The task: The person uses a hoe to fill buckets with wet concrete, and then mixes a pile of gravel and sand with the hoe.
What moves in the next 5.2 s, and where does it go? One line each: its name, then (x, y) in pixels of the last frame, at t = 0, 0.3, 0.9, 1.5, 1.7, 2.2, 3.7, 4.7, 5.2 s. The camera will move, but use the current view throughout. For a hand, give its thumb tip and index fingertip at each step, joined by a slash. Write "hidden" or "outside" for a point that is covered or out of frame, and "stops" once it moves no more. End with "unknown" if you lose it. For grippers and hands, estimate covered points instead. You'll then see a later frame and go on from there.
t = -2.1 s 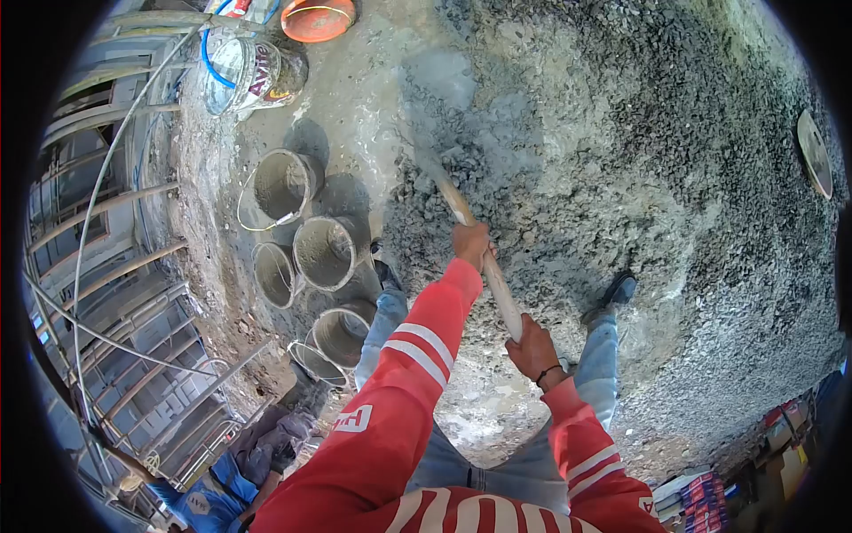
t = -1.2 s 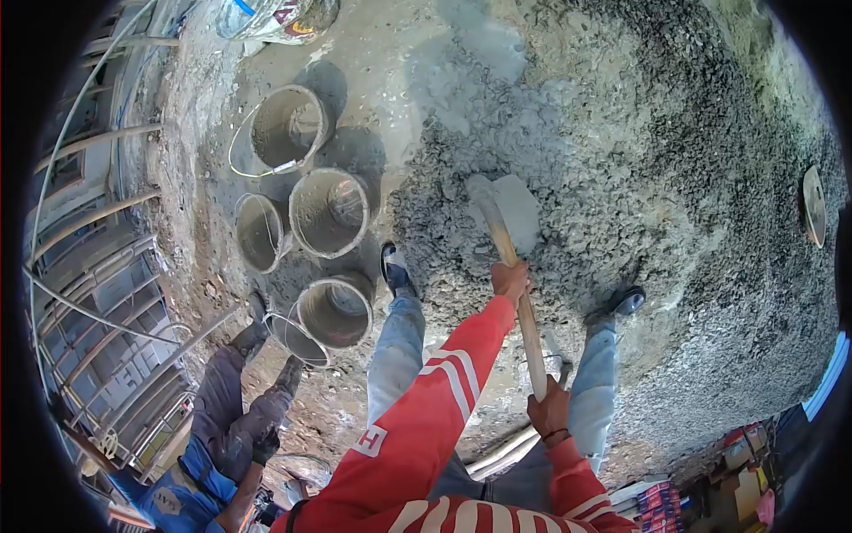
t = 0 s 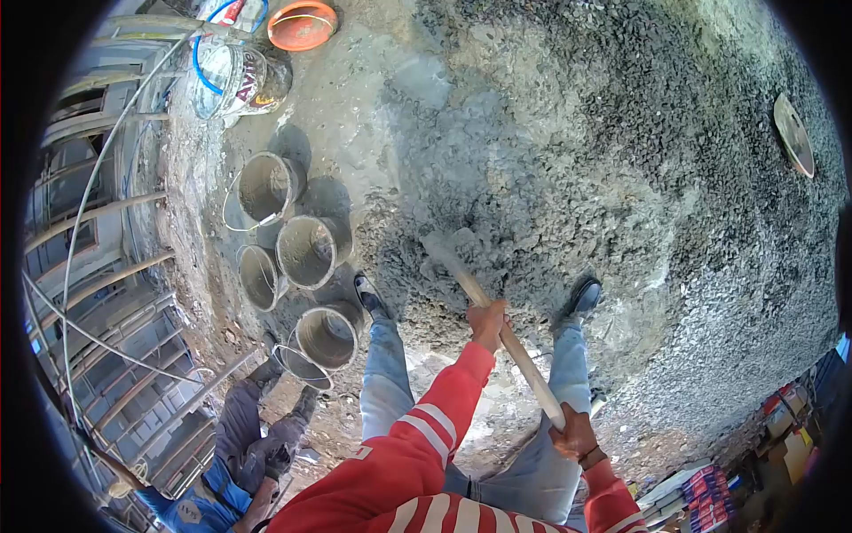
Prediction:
wooden-handled hoe: (479, 298) (482, 172) (525, 212) (489, 337) (455, 280) (345, 228) (606, 248) (340, 149) (448, 276)
left hand: (503, 292)/(496, 294) (512, 174)/(499, 173) (531, 217)/(518, 207) (507, 348)/(499, 344) (472, 283)/(467, 283) (358, 219)/(355, 224) (612, 252)/(599, 242) (364, 146)/(351, 148) (468, 274)/(468, 278)
right hand: (552, 419)/(559, 409) (538, 334)/(548, 316) (514, 329)/(524, 321) (519, 457)/(529, 446) (484, 393)/(491, 380) (386, 307)/(395, 292) (553, 356)/(556, 352) (382, 183)/(382, 178) (495, 380)/(502, 367)

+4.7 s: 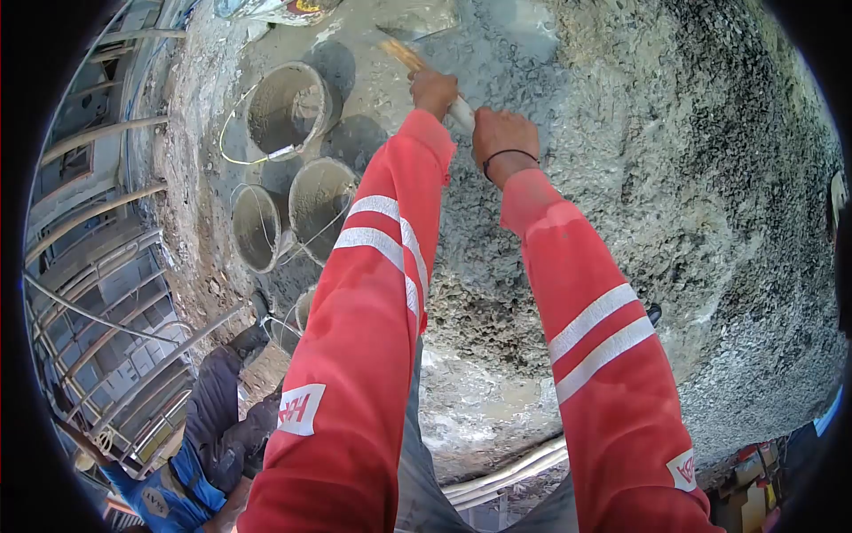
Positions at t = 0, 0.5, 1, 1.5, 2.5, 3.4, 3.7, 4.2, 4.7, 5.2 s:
wooden-handled hoe: (419, 69) (548, 284) (394, 149) (534, 337) (245, 150) (573, 319) (572, 352) (210, 207) (230, 128) (506, 333)
left hand: (445, 78)/(424, 76) (567, 284)/(567, 290) (426, 156)/(416, 159) (544, 322)/(545, 328) (265, 146)/(254, 149) (575, 315)/(569, 320) (590, 317)/(585, 325) (268, 173)/(268, 183) (247, 109)/(245, 114) (521, 316)/(521, 322)
right hand: (490, 130)/(489, 121) (581, 427)/(592, 413) (479, 314)/(487, 290) (551, 457)/(569, 444) (342, 272)/(349, 245) (574, 440)/(589, 427) (561, 451)/(577, 449) (327, 476)/(336, 445) (335, 269)/(336, 234) (527, 454)/(543, 438)

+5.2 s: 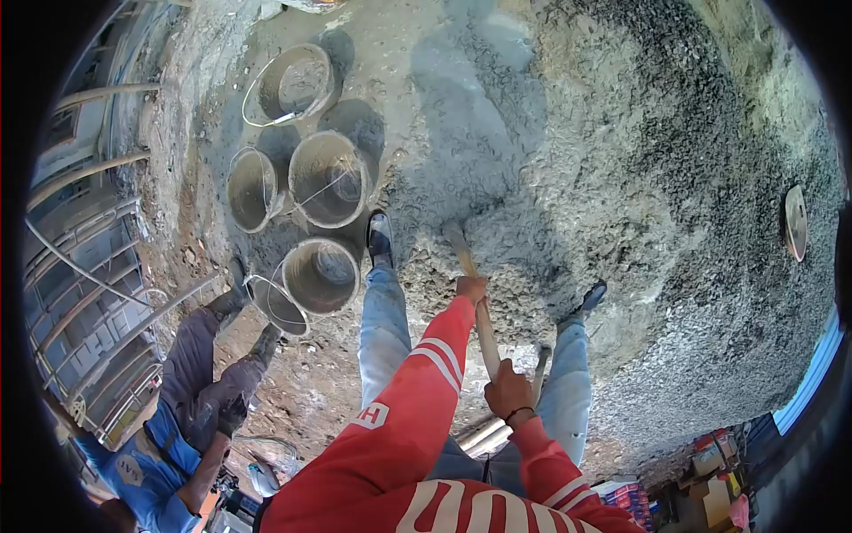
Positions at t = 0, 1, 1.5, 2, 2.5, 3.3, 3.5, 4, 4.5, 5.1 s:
wooden-handled hoe: (471, 280) (277, 124) (398, 90) (494, 230) (498, 303) (315, 226) (313, 210) (473, 302) (433, 298) (301, 217)
left hand: (482, 272)/(482, 278) (296, 126)/(281, 125) (416, 92)/(401, 89) (508, 240)/(491, 232) (516, 298)/(511, 301) (329, 215)/(322, 220) (327, 199)/(321, 200) (483, 297)/(481, 302) (454, 263)/(453, 265) (313, 204)/(311, 211)
right hand: (492, 376)/(505, 364) (356, 245)/(364, 226) (430, 195)/(439, 177) (512, 345)/(523, 331) (486, 391)/(504, 384) (434, 304)/(436, 289) (411, 336)/(415, 317) (499, 398)/(509, 384) (417, 400)/(444, 388) (411, 319)/(416, 305)

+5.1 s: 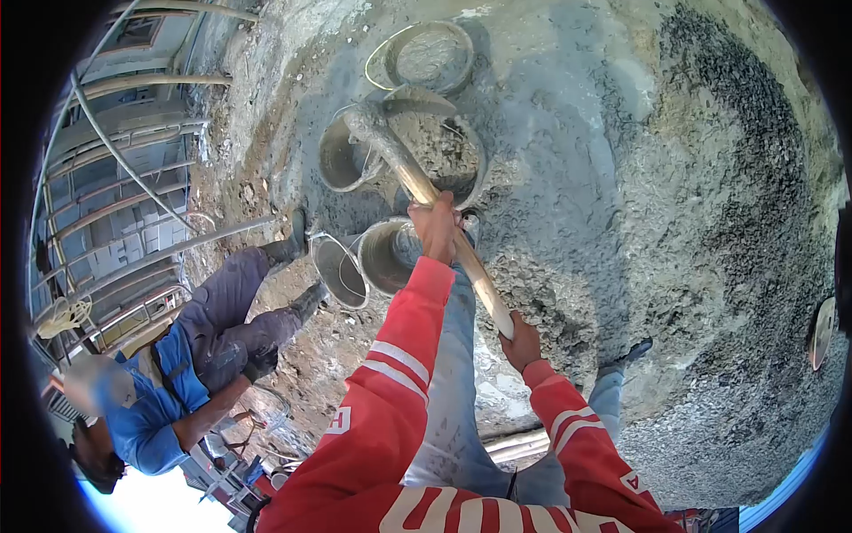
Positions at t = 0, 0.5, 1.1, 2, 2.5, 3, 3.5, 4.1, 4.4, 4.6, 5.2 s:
wooden-handled hoe: (427, 197) (668, 233) (648, 287) (554, 317) (444, 223) (523, 248) (555, 295) (530, 343) (427, 340) (409, 331) (510, 184)
left hand: (452, 190)/(447, 196) (671, 230)/(667, 228) (654, 305)/(650, 293) (568, 301)/(564, 305) (463, 216)/(462, 223) (546, 245)/(542, 245) (566, 297)/(550, 291) (547, 314)/(543, 316) (449, 318)/(448, 321) (424, 326)/(423, 330) (530, 185)/(518, 178)
right hand: (500, 329)/(509, 317) (643, 331)/(655, 322) (601, 402)/(612, 393) (526, 410)/(543, 407) (526, 341)/(534, 328) (550, 406)/(564, 386) (544, 398)/(555, 389) (504, 425)/(526, 420) (451, 492)/(470, 477) (500, 451)/(505, 438) (521, 335)/(532, 324)

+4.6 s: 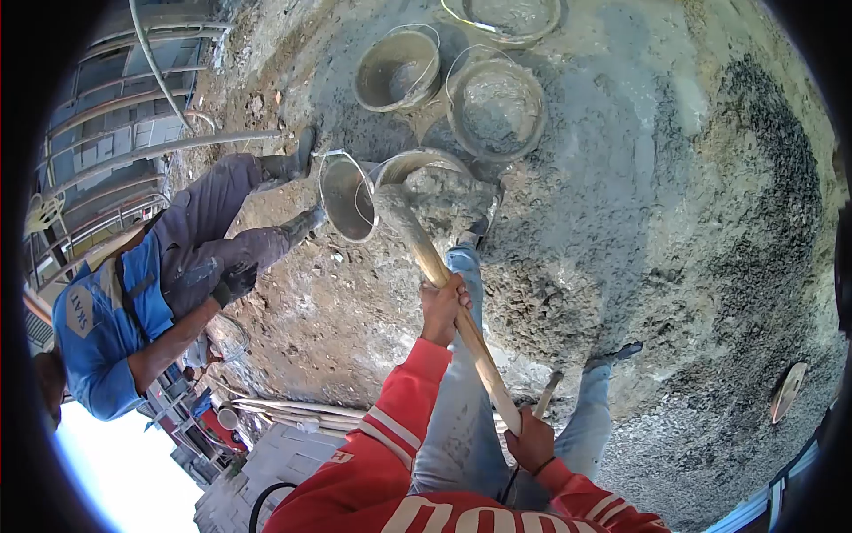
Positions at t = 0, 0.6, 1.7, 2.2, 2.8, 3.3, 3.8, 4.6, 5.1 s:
wooden-handled hoe: (438, 273) (593, 144) (595, 318) (557, 320) (439, 260) (590, 235) (569, 327) (446, 285) (479, 233)
left hand: (460, 271)/(457, 275) (615, 151)/(603, 140) (592, 332)/(584, 324) (571, 285)/(568, 288) (468, 248)/(464, 255) (601, 247)/(587, 234) (561, 331)/(553, 332) (464, 274)/(461, 277) (524, 237)/(516, 235)
right hand: (510, 427)/(519, 413) (559, 303)/(571, 293) (569, 400)/(577, 396) (527, 404)/(550, 395) (525, 352)/(529, 343) (548, 360)/(557, 349) (550, 415)/(557, 412) (485, 462)/(502, 439) (529, 367)/(535, 355)

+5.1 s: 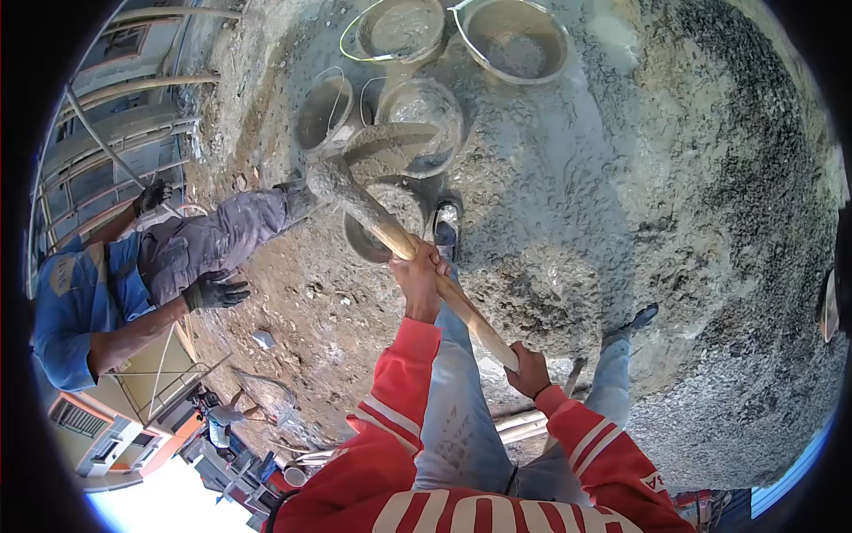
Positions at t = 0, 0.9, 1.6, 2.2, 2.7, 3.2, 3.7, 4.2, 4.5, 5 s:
wooden-handled hoe: (403, 247) (612, 292) (557, 190) (589, 28) (658, 127) (625, 164) (622, 90) (586, 237) (542, 290) (456, 152)
left hand: (430, 238)/(423, 238) (607, 292)/(600, 292) (561, 172)/(558, 173) (616, 30)/(607, 31) (657, 139)/(645, 128) (638, 182)/(632, 175) (624, 109)/(608, 94) (589, 250)/(585, 249) (556, 306)/(550, 307) (463, 155)/(456, 157)
right hand: (507, 360)/(510, 347) (594, 395)/(608, 382) (591, 344)/(602, 331) (582, 187)/(593, 177) (627, 219)/(632, 212) (603, 290)/(613, 283) (639, 171)/(638, 167) (574, 352)/(584, 343) (549, 407)/(557, 396) (496, 248)/(501, 239)

